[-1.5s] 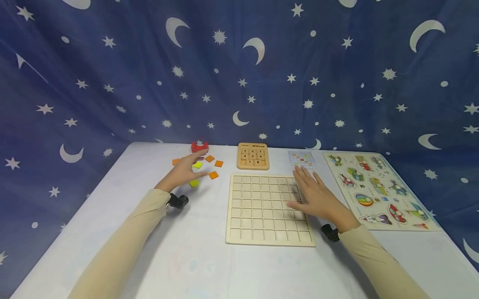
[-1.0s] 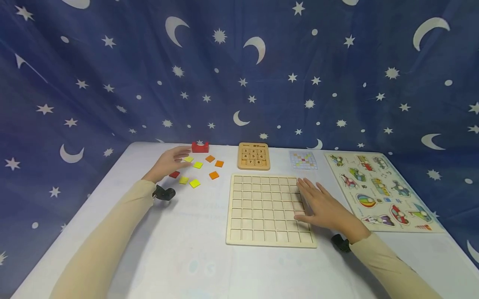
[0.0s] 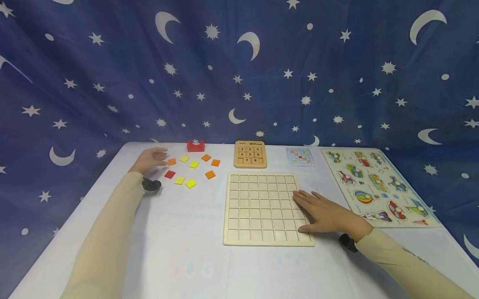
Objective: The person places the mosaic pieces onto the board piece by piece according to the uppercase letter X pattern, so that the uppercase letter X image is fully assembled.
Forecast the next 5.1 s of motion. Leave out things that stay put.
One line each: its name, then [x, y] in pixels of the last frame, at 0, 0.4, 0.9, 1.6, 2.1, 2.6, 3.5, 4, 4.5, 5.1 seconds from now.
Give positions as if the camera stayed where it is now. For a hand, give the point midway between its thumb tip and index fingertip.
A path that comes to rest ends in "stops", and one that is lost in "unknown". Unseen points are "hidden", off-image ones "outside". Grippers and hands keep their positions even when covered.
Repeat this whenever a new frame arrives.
orange square tile: [171, 162] [171, 161] [172, 161] [170, 159] [186, 153] [219, 161] [241, 184] stops
left hand: [166, 157] [170, 161] [169, 163] [168, 160] [185, 154] [217, 163] [239, 185] stops

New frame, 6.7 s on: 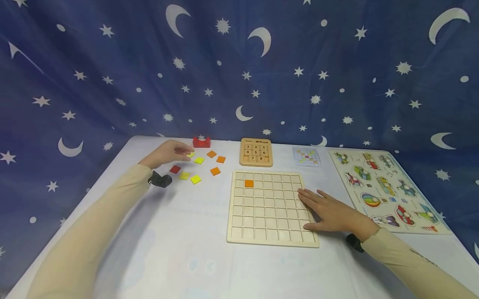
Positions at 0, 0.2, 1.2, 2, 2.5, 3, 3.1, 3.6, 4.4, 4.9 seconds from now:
orange square tile: [216, 171] [216, 171] [216, 171] [219, 175] [219, 176] [219, 176] [219, 176] [227, 172] [253, 185] [259, 190]
left hand: [191, 156] [185, 157] [212, 167] [221, 174] [218, 177] [217, 177] [217, 177] [226, 174] [252, 186] [257, 191]

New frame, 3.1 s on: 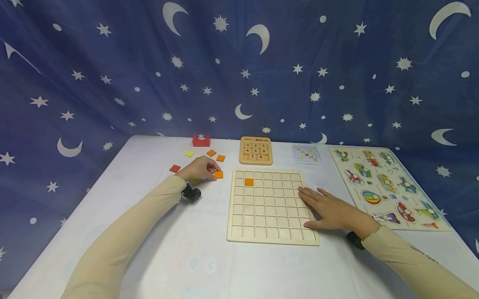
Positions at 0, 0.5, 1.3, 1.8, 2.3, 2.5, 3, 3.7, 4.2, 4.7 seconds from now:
orange square tile: [219, 175] [227, 171] [253, 183] [258, 189] stops
left hand: [217, 176] [225, 173] [252, 185] [257, 190] [255, 190] [255, 191] [255, 191] [242, 171] [195, 149] [174, 160]

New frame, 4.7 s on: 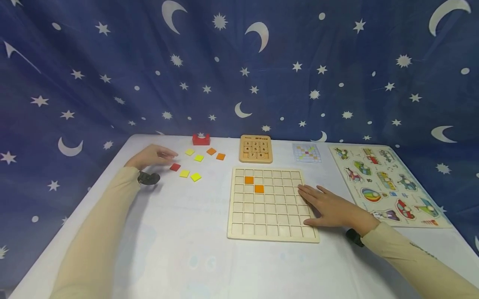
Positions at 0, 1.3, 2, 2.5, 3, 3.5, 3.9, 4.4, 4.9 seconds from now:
red square tile: [175, 167] [176, 167] [194, 159] [237, 170] [262, 190] [268, 196] stops
left hand: [174, 159] [173, 167] [193, 162] [234, 172] [260, 192] [266, 198] stops

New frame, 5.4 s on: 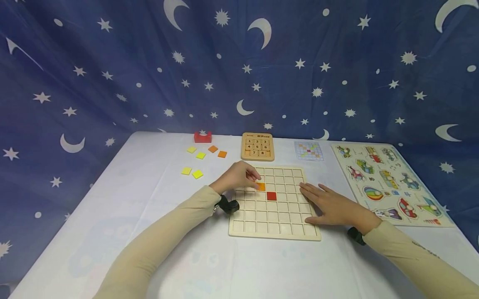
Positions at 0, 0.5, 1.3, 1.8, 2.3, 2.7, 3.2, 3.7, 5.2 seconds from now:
yellow square tile: [186, 171] [186, 171] [186, 170] [185, 168] [185, 169] [185, 167] [204, 160] [239, 160] [282, 187]
left hand: [258, 185] [213, 164] [187, 170] [184, 170] [184, 170] [184, 169] [202, 162] [237, 162] [279, 189]

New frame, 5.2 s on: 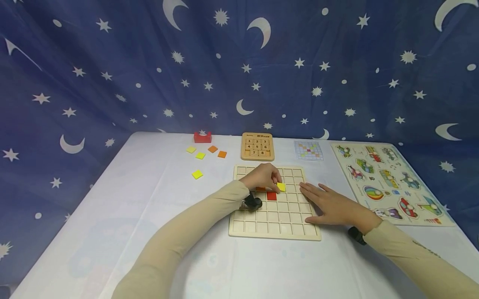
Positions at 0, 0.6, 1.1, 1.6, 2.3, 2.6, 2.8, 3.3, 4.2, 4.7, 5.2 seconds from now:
left hand: [278, 188] [276, 188] [267, 176] [231, 161] [199, 171] [196, 178] stops

